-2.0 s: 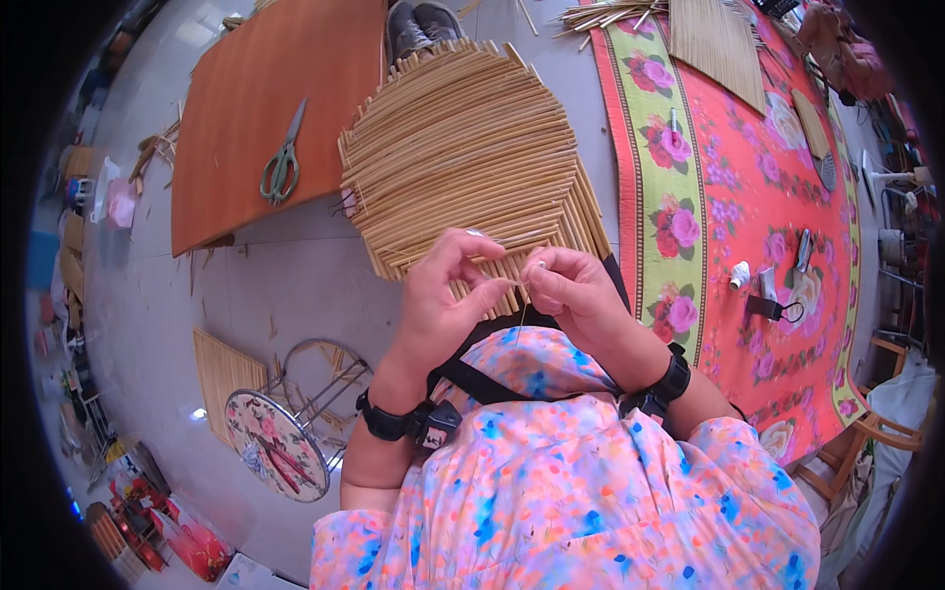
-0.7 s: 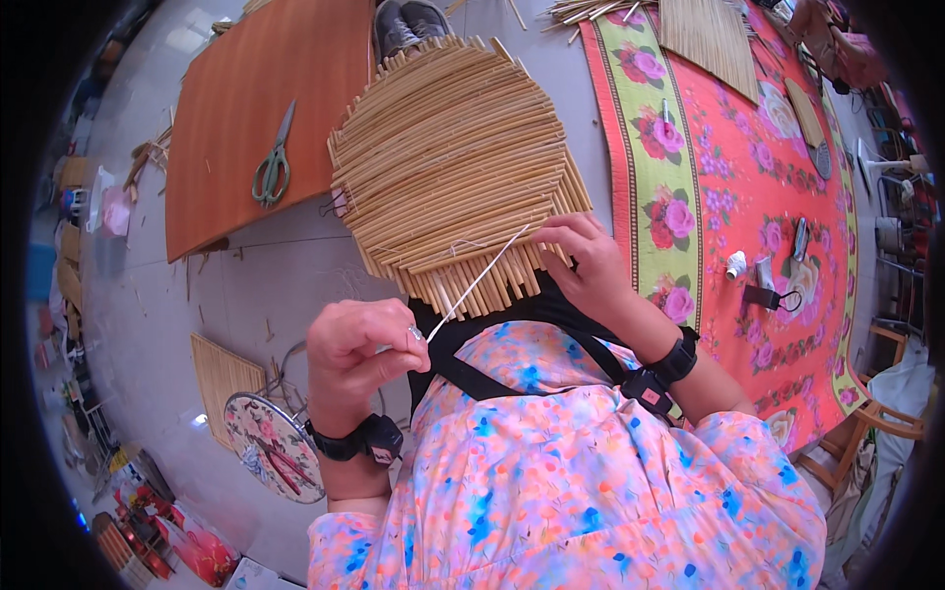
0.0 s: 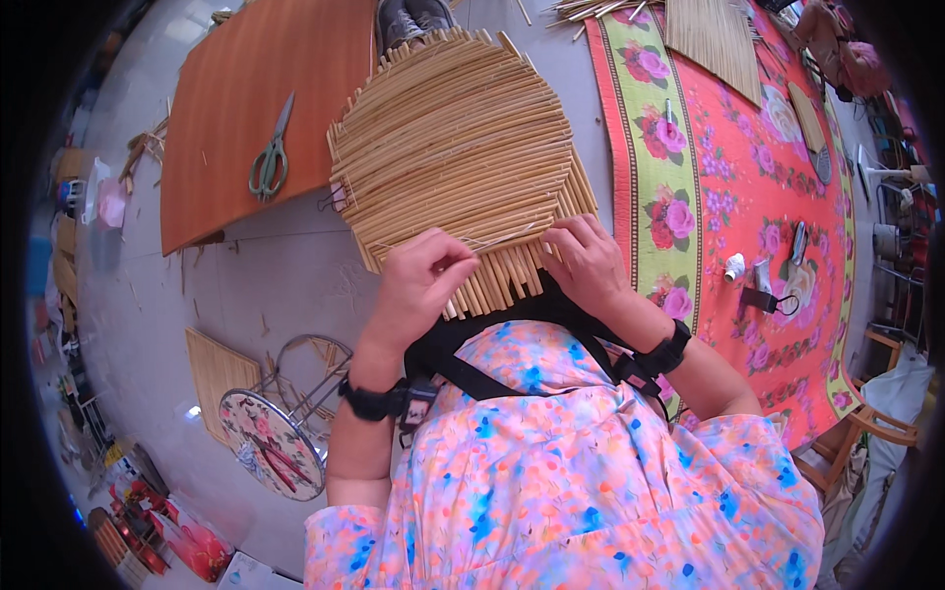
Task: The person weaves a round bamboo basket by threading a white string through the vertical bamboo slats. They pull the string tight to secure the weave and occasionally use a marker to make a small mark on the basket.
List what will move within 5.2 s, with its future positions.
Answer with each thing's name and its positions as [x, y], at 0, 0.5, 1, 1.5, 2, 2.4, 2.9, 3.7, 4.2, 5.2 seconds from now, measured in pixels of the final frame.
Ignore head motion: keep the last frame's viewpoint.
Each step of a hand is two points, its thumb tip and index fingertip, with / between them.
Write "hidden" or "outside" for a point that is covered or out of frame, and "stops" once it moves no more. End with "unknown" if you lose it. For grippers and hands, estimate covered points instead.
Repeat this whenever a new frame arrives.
white string with needle: [506, 239] [521, 234] [522, 235] [529, 230] [525, 233] [512, 237] [478, 257] [457, 200] [439, 190] [439, 190]
left hand: [474, 264]/[468, 264] [510, 246]/[501, 241] [512, 243]/[505, 236] [519, 237]/[513, 235] [515, 241]/[509, 240] [485, 245]/[483, 244] [412, 307]/[409, 297] [412, 195]/[397, 168] [356, 332]/[345, 329] [354, 291]/[356, 294]
right hand: [546, 253]/[547, 238] [537, 239]/[542, 231] [542, 241]/[540, 231] [540, 242]/[541, 234] [539, 241]/[541, 231] [541, 241]/[542, 231] [563, 235]/[557, 222] [549, 175]/[551, 172] [599, 113]/[600, 78] [594, 133]/[587, 90]

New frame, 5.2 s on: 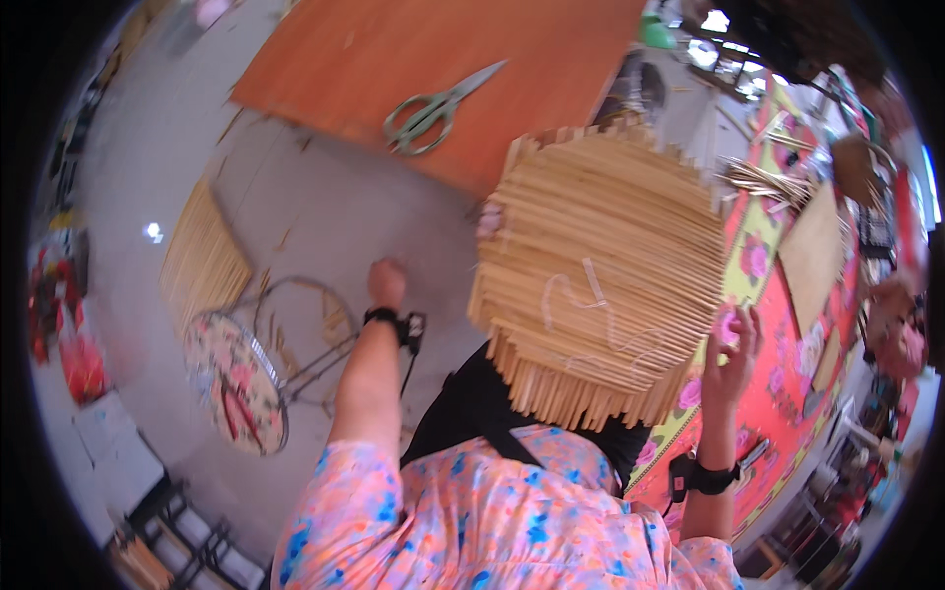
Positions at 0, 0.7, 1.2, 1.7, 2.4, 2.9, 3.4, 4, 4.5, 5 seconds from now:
white string: hidden hidden [617, 280] [351, 186] [562, 290] [566, 294] [442, 265] [648, 226] [667, 161] [663, 162]
left hand: [395, 266]/[393, 268] [573, 336]/[576, 331] [596, 250]/[603, 251] [248, 191]/[243, 185] [508, 286]/[527, 247] [521, 260]/[533, 226] [295, 148]/[290, 118] [632, 218]/[634, 214] [650, 145]/[642, 143] [646, 146]/[637, 144]
right hand: [713, 334]/[738, 305] [601, 367]/[616, 290] [639, 335]/[633, 305] [701, 313]/[691, 295] [605, 380]/[588, 305] [593, 307]/[589, 306] [560, 354]/[556, 352] [663, 237]/[663, 236] [683, 167]/[685, 163] [685, 173]/[684, 169]

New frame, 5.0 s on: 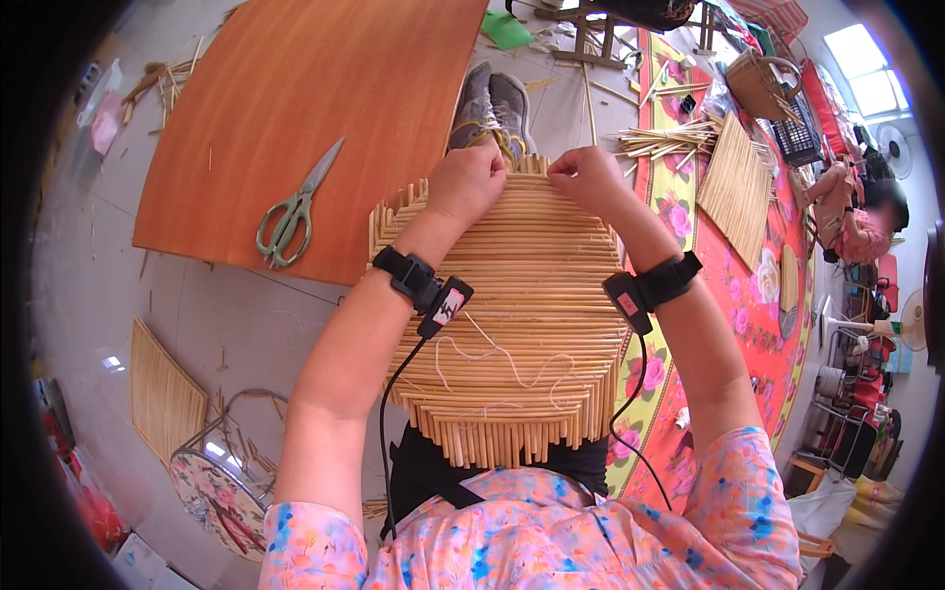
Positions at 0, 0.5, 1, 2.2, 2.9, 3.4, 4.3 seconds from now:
white string: [526, 176] [526, 177] [522, 177] [487, 179] [487, 177] stops
left hand: [502, 168]/[493, 168] [500, 169]/[493, 170] [495, 171]/[488, 170] [441, 183]/[437, 180] [441, 178]/[436, 178] stops

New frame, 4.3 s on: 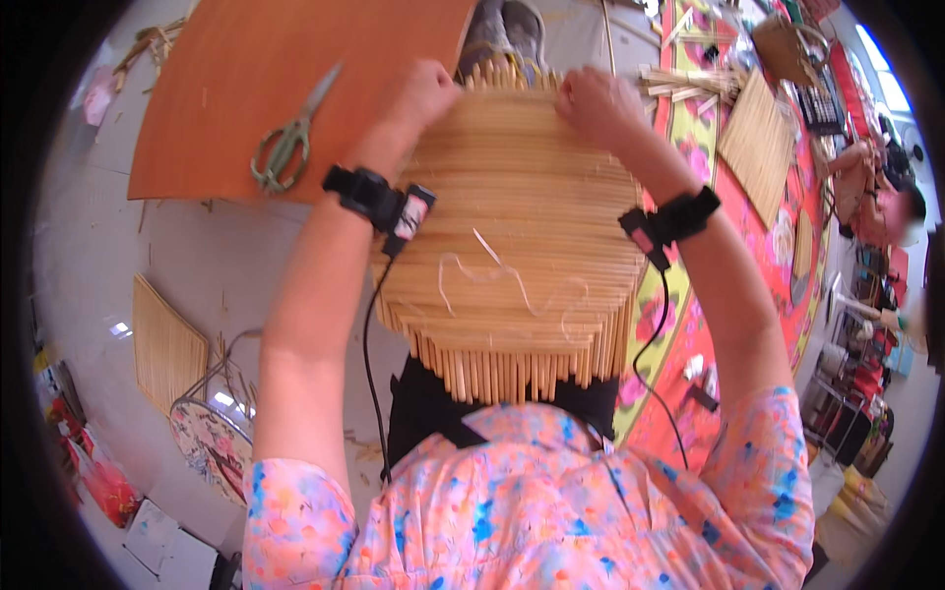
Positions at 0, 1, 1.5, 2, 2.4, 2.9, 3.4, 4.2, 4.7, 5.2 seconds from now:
white string: [505, 90] [514, 364] [508, 350] [507, 349] [508, 357] [507, 354] [507, 351] [508, 350] [503, 348] [500, 347]
left hand: [456, 89]/[450, 93] [466, 360]/[465, 360] [454, 349]/[454, 349] [453, 350]/[452, 351] [453, 354]/[453, 358] [453, 350]/[455, 353] [452, 351]/[452, 355] [451, 349]/[452, 351] [452, 346]/[453, 350] [449, 342]/[443, 348]
right hand: [562, 97]/[573, 94] [576, 364]/[583, 369] [573, 346]/[578, 354] [575, 347]/[577, 353] [576, 353]/[577, 360] [575, 353]/[578, 355] [575, 348]/[576, 353] stops

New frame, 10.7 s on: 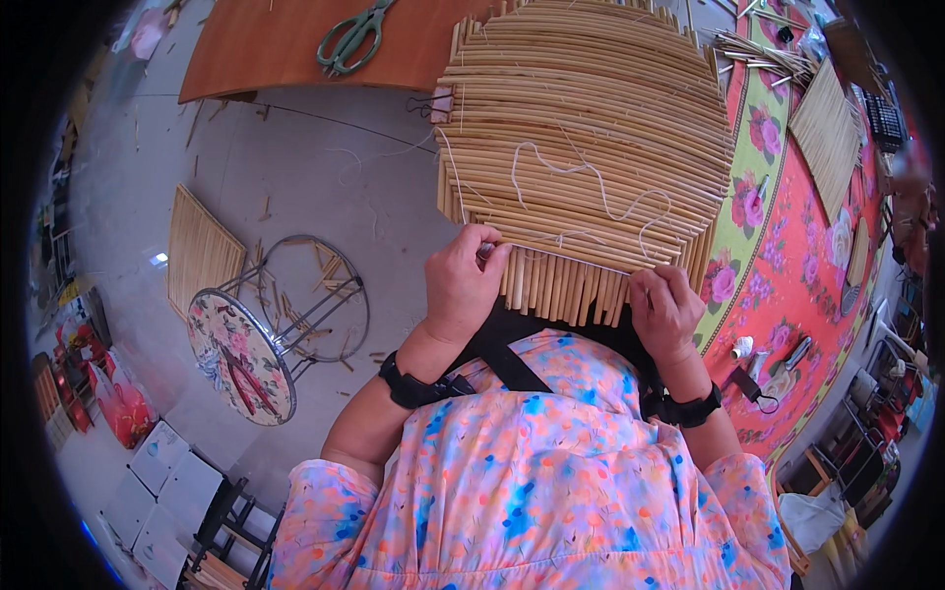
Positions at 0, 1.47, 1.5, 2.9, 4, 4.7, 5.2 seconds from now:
white string: [557, 255] [569, 237] [574, 220] [589, 17] [588, 18] [588, 18] hidden
left hand: [508, 245]/[494, 241] [499, 223]/[499, 219] [503, 201]/[503, 197] [531, 11]/[527, 13] [533, 15]/[529, 16] [535, 11]/[529, 14] [505, 151]/[504, 150]
right hand: [637, 278]/[639, 276] [653, 261]/[659, 262] [661, 240]/[668, 242] [659, 32]/[655, 34] [659, 32]/[661, 35] [655, 29]/[659, 34] [679, 224]/[688, 219]

